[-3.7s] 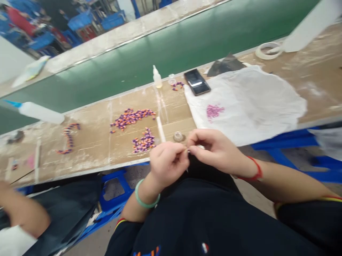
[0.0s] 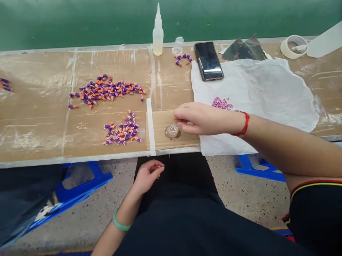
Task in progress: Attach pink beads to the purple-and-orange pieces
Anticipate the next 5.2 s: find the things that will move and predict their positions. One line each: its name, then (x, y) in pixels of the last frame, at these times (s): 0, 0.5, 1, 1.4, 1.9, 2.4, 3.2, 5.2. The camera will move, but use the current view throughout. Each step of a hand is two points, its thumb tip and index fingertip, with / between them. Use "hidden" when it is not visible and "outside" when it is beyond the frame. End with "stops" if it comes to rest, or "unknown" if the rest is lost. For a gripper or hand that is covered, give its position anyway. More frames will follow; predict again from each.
purple-and-orange piece: hidden hidden (157, 173) (163, 170) (177, 186) (182, 183) (179, 172) hidden
tiny pink bead: hidden hidden hidden (179, 164) (185, 183) (189, 183) hidden hidden
left hand: (166, 168)/(164, 168) (161, 168)/(161, 167) (161, 173)/(159, 172) (168, 175)/(163, 169) (178, 192)/(177, 188) (182, 187)/(183, 185) (182, 178)/(181, 178) (144, 152)/(142, 147)
right hand: (180, 125)/(187, 125) (175, 126)/(182, 128) (175, 131)/(184, 133) (175, 166)/(187, 171) (186, 179)/(196, 191) (192, 179)/(202, 194) (186, 170)/(194, 182) (228, 119)/(223, 122)

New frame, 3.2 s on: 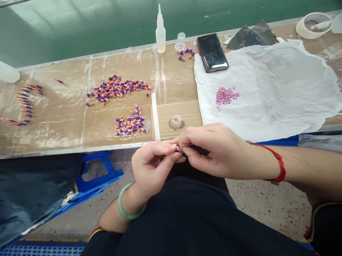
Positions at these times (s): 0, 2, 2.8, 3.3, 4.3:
purple-and-orange piece: hidden (142, 135) (173, 145) (173, 145) hidden
left hand: (182, 154)/(179, 153) (148, 138)/(147, 134) (172, 141)/(171, 146) (172, 140)/(171, 146) (217, 140)/(225, 120)
right hand: (185, 148)/(192, 158) (232, 107)/(228, 111) (223, 108)/(220, 112) (221, 110)/(221, 114) (221, 121)/(225, 126)

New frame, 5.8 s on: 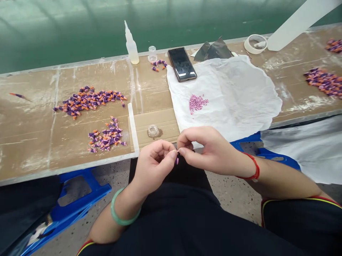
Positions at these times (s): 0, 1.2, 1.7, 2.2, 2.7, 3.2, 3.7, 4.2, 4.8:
pile of purple-and-orange pieces: (88, 101) (88, 101) (88, 101) (88, 101) (88, 101) (88, 101) (88, 101) (88, 101) (99, 99)
purple-and-orange piece: (176, 161) (149, 151) (139, 146) (143, 148) (145, 149) (147, 149) (98, 138) hidden hidden
tiny pink bead: (178, 151) hidden (148, 135) (150, 146) (150, 149) hidden hidden hidden hidden
left hand: (179, 151)/(175, 160) (155, 152)/(151, 153) (142, 148)/(140, 147) (146, 151)/(141, 149) (148, 153)/(144, 150) (150, 151)/(146, 149) (95, 138)/(96, 137) (66, 107)/(61, 108) (72, 91)/(71, 93)
right hand: (182, 150)/(186, 156) (155, 128)/(161, 130) (148, 133)/(155, 137) (150, 144)/(155, 150) (154, 146)/(157, 156) (152, 146)/(155, 157) (176, 127)/(171, 128) (190, 119)/(184, 121) (204, 110)/(198, 114)

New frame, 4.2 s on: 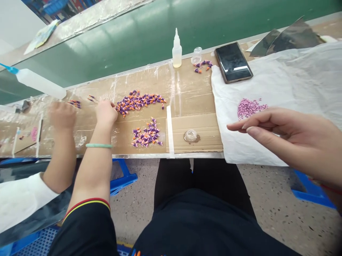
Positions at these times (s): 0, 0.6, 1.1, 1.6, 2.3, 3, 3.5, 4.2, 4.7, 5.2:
pile of purple-and-orange pieces: (139, 102) (145, 99) (154, 94) (165, 93) (161, 92) stops
purple-and-orange piece: hidden hidden hidden hidden (166, 123) (200, 148) (206, 155) (213, 165) (216, 159) (221, 168)
left hand: (119, 106)/(116, 107) (124, 94)/(124, 95) (140, 87)/(140, 88) (150, 79)/(150, 79) (173, 124)/(166, 125) (209, 153)/(194, 153) (213, 155)/(203, 159) (214, 161)/(210, 163) (218, 153)/(211, 160) (225, 163)/(227, 146)
right hand: (246, 130)/(235, 130) (269, 120)/(255, 123) (277, 118)/(262, 122) (288, 117)/(272, 121) (265, 125)/(264, 130) (245, 124)/(246, 129) (213, 154)/(207, 160) (252, 126)/(253, 130) (244, 123)/(243, 128) (223, 146)/(225, 153)

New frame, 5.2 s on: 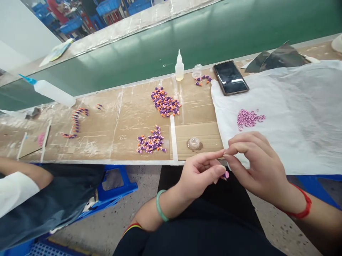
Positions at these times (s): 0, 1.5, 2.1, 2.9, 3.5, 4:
purple-and-orange piece: (226, 175) (213, 172) (209, 179) (195, 157) (190, 157) (188, 154)
tiny pink bead: (224, 154) (215, 164) (211, 172) (204, 141) (200, 146) (196, 150)
left hand: (229, 170)/(230, 154) (210, 163)/(210, 174) (212, 176)/(208, 181) (200, 161)/(194, 158) (197, 160)/(192, 158) (191, 158)/(186, 155)
right hand: (227, 153)/(228, 160) (216, 161)/(216, 162) (216, 172)/(220, 180) (209, 143)/(214, 146) (199, 139)/(207, 143) (195, 150)/(201, 154)

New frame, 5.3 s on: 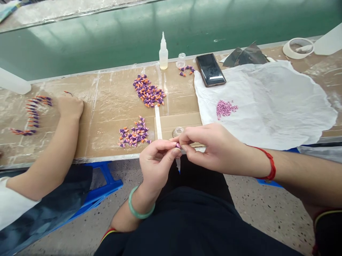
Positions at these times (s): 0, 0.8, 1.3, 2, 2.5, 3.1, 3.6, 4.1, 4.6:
purple-and-orange piece: (177, 145) (181, 147) (182, 147) (139, 120) hidden hidden hidden hidden hidden
purple-and-orange piece: hidden hidden hidden hidden (154, 102) (174, 116) (179, 144) (177, 146) (186, 149)
left hand: (180, 148)/(176, 147) (182, 150)/(182, 146) (184, 150)/(181, 147) (139, 121)/(138, 120) (153, 106)/(153, 107) (179, 118)/(172, 116) (181, 142)/(177, 143) (178, 144)/(175, 145) (188, 147)/(186, 150)
right hand: (184, 146)/(190, 154) (189, 146)/(189, 153) (191, 145)/(192, 153) (218, 123)/(213, 128) (236, 117)/(229, 124) (240, 115)/(236, 118) (224, 118)/(220, 122) (224, 120)/(225, 124) (228, 117)/(229, 122)

